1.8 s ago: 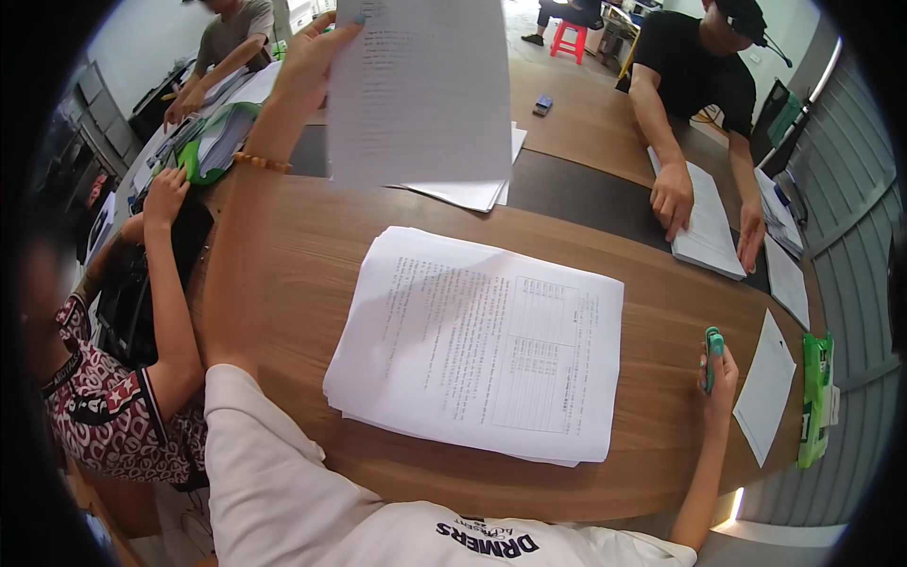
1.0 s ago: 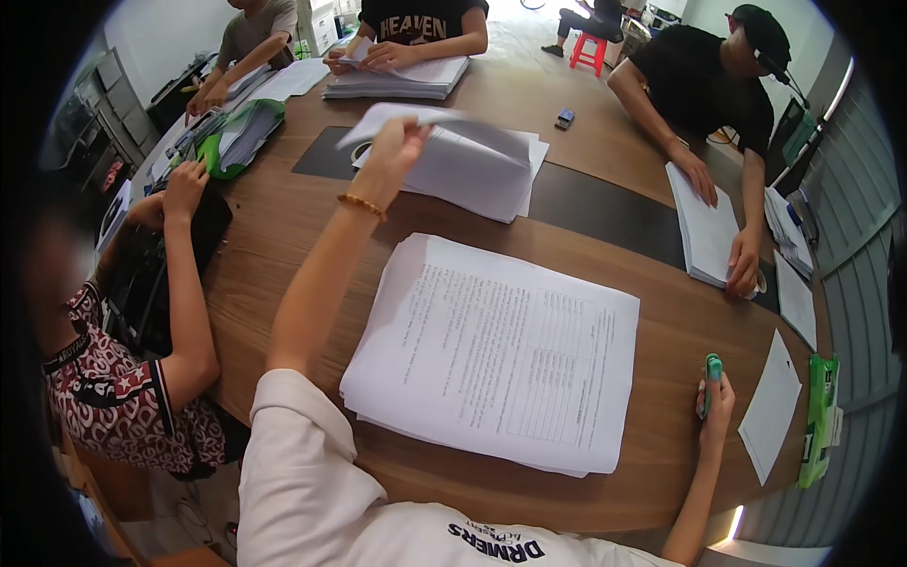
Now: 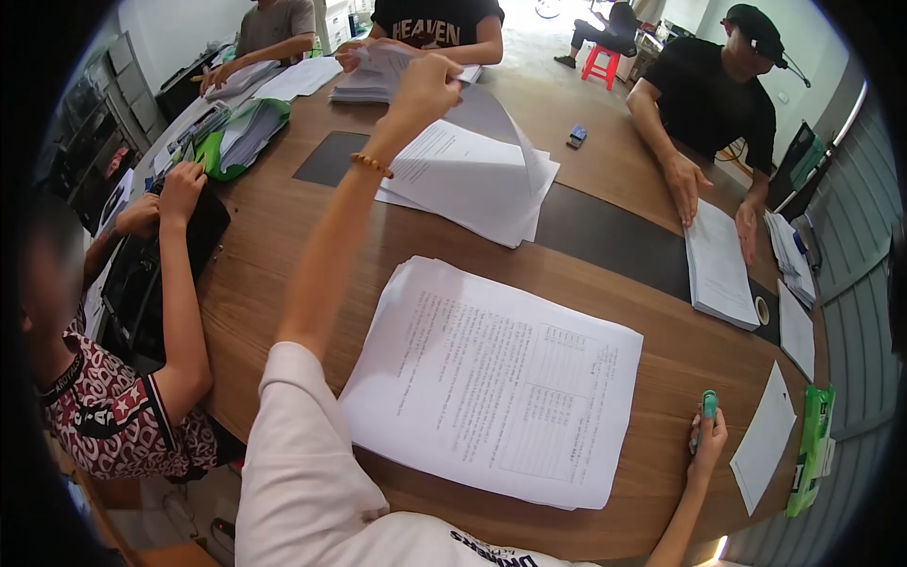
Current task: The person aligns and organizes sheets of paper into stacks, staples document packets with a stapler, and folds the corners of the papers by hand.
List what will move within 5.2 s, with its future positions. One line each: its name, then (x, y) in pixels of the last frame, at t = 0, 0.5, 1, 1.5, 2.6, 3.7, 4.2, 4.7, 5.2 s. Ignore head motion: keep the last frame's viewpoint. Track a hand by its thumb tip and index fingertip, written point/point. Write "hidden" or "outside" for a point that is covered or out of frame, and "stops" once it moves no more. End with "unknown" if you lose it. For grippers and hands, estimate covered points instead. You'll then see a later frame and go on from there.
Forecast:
green stapler: (706, 417) (708, 414) (676, 410) (678, 418) stops
thin stapled paper packet: (475, 142) (462, 168) (458, 178) (458, 178) hidden hidden hidden hidden hidden
stack of stapled documents: (468, 184) (468, 184) (468, 184) (454, 182) (449, 118) (499, 150) (538, 160) (549, 176) (550, 196)
left hand: (461, 87)/(461, 91) (449, 96)/(447, 87) (374, 165)/(357, 147) (384, 165)/(372, 164) (366, 149)/(376, 124) (424, 170)/(426, 161) (443, 179)/(452, 177) (451, 208)/(463, 191) (451, 218)/(460, 197)
right hand: (707, 408)/(699, 407) (706, 409)/(702, 406) (665, 424)/(687, 390) (563, 189)/(574, 205) (540, 170)/(538, 155) (566, 204)/(563, 201) (617, 205)/(619, 194) (622, 229)/(617, 211) (617, 233)/(615, 222)

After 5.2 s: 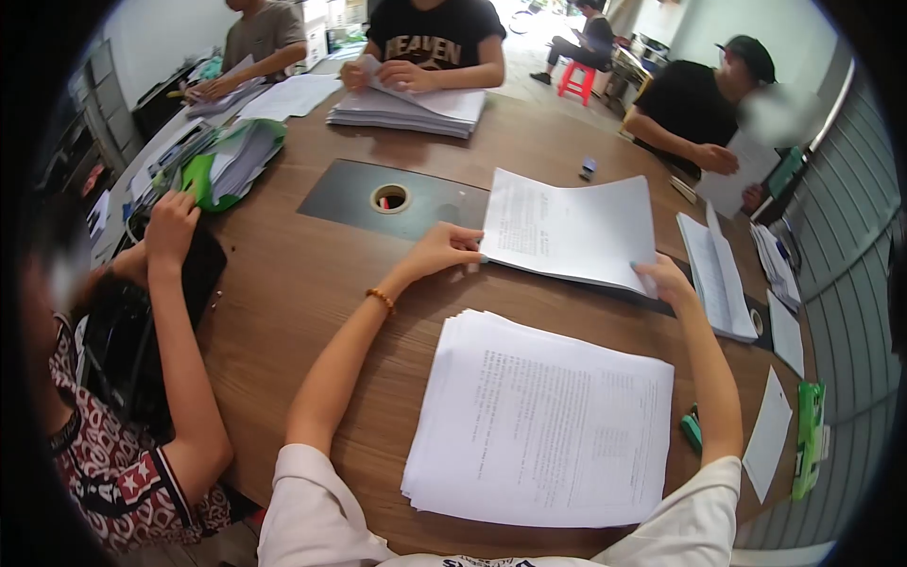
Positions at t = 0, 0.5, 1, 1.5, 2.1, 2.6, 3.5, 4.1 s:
stack of stapled documents: (570, 231) (574, 239) (602, 248) stops
left hand: (480, 259)/(484, 235) (475, 261)/(476, 238) outside/(728, 493) (693, 510)/(712, 458) outside (571, 553)/(597, 558) (630, 393)/(645, 362) (627, 391)/(654, 371)
right hand: (632, 265)/(628, 253) (636, 268)/(657, 278) (806, 530)/(830, 483) unknown

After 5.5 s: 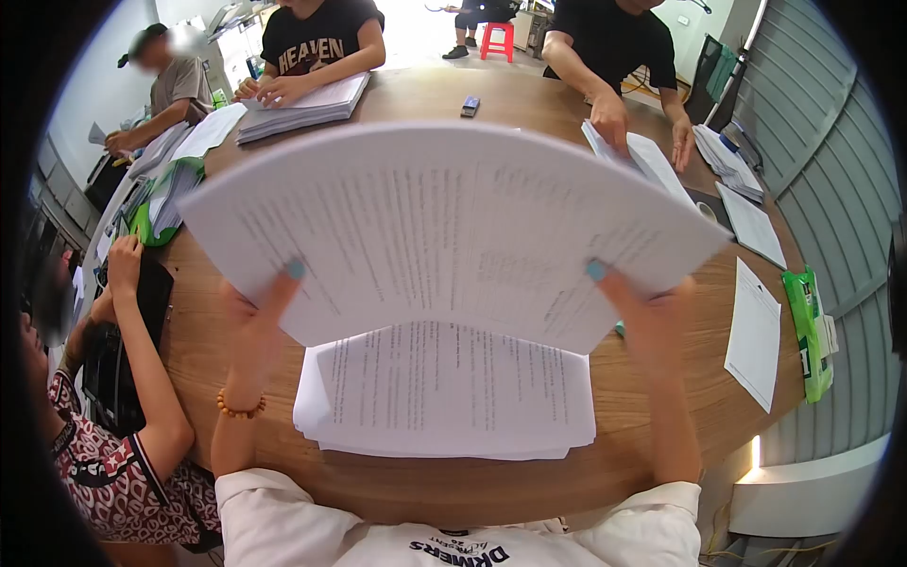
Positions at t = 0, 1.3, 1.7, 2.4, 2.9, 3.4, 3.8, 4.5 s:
sheaf of papers with printed table: (451, 234) (456, 236) (444, 236) (435, 254) (448, 244) (459, 246) (425, 209) (430, 215)
left hand: (293, 276)/(290, 252) (274, 275)/(253, 242) (260, 271)/(237, 242) (230, 355)/(197, 328) (255, 311)/(209, 285) (285, 307)/(272, 266) (310, 299)/(311, 274) (317, 281)/(322, 266)
right hand: (594, 278)/(606, 248) (594, 275)/(610, 230) (607, 257)/(615, 230) (645, 264)/(651, 227) (625, 235)/(637, 217) (619, 239)/(639, 217) (582, 270)/(591, 252) (575, 273)/(583, 243)

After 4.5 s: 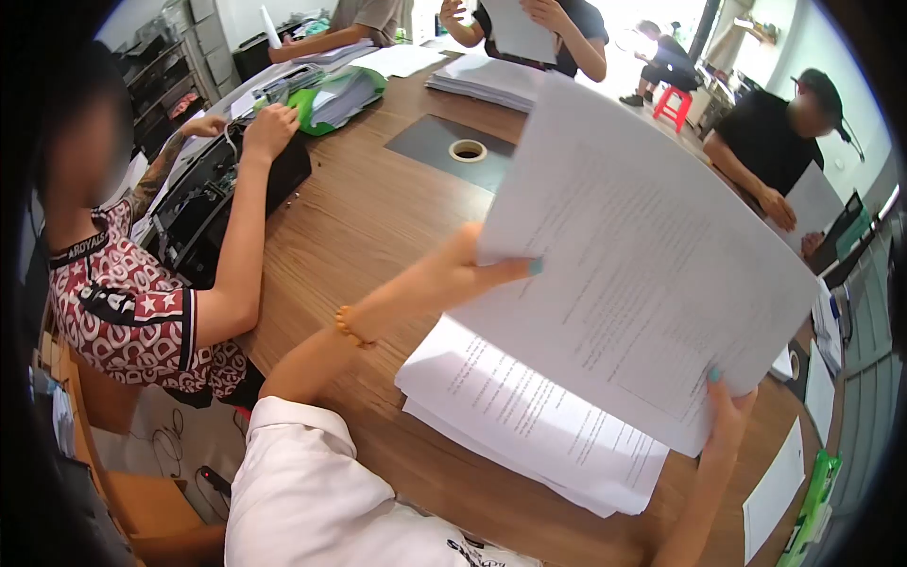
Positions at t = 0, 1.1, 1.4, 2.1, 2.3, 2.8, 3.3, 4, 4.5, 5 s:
sheaf of papers with printed table: (631, 262) (607, 296) (611, 325) (571, 375) (575, 380) (580, 388) (596, 390) stops
left hand: (533, 271)/(537, 258) (499, 312)/(505, 300) (474, 299)/(478, 286) (466, 346)/(464, 334) (472, 345)/(470, 314) (468, 359)/(467, 318) (491, 290)/(505, 273) (680, 373)/(697, 352) stops
right hand: (711, 370)/(724, 349) (672, 406)/(690, 385) (675, 400)/(690, 377) (665, 425)/(652, 420) (660, 440)/(652, 445) (664, 451)/(662, 468) (692, 418)/(698, 388) (681, 400)/(694, 374) stops

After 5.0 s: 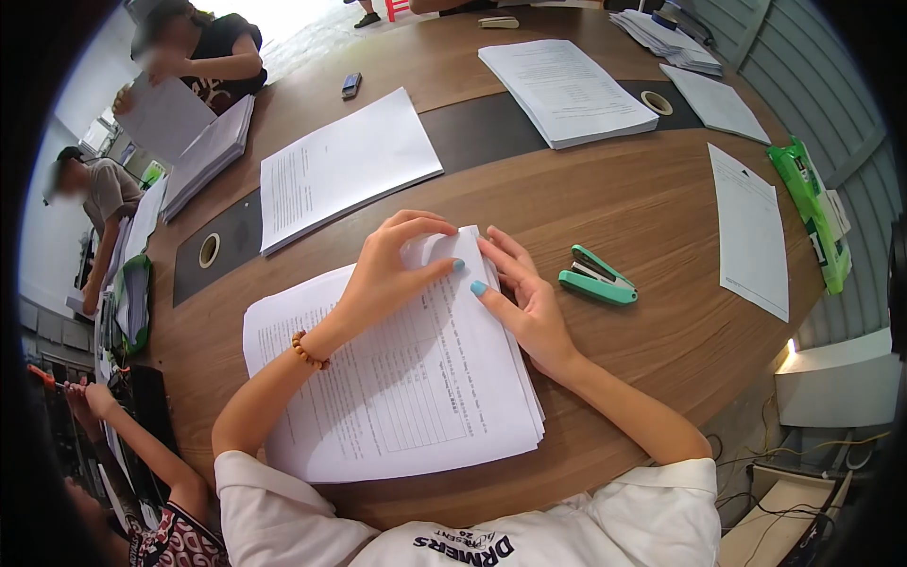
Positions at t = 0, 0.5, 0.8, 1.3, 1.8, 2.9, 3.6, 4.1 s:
left hand: (451, 269)/(452, 235) (440, 277)/(452, 238) (442, 278)/(456, 240) (447, 280)/(453, 237) (443, 283)/(449, 247) (414, 301)/(422, 291) (418, 300)/(426, 268) (419, 302)/(410, 293)

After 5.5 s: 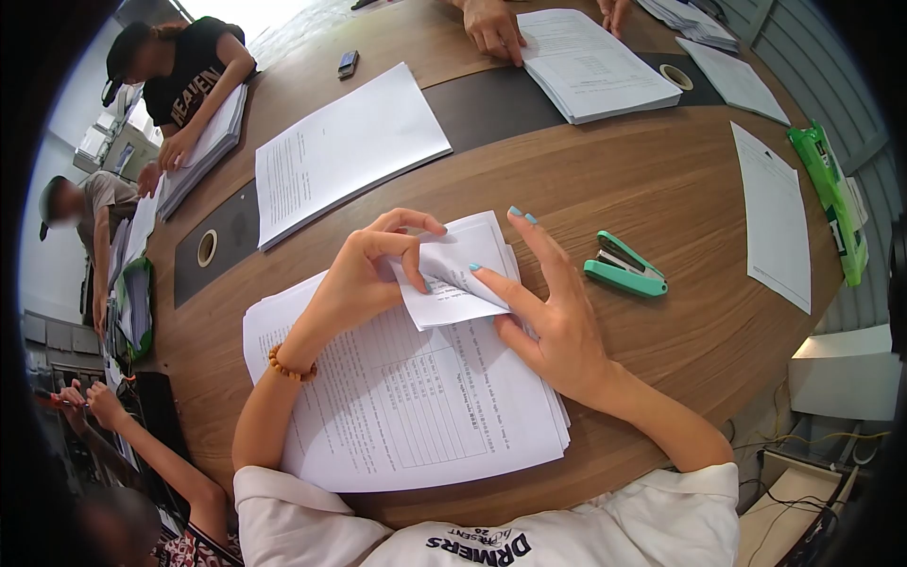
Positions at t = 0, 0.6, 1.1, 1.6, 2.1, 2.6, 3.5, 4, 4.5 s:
sheaf of papers with printed table: (405, 363) (404, 363) (405, 362) (348, 402) (325, 410) (347, 398) (383, 384) (390, 373) (390, 374)
left hand: (430, 301)/(415, 295) (428, 305)/(430, 296) (424, 307)/(423, 299) (411, 301)/(419, 279) unknown
right hand: (502, 317)/(482, 274) (500, 319)/(496, 254) (500, 321)/(493, 274) (486, 314)/(448, 292) (472, 330)/(450, 304) (480, 307)/(464, 282) (495, 303)/(476, 282) (503, 290)/(493, 250) (501, 288)/(479, 249)

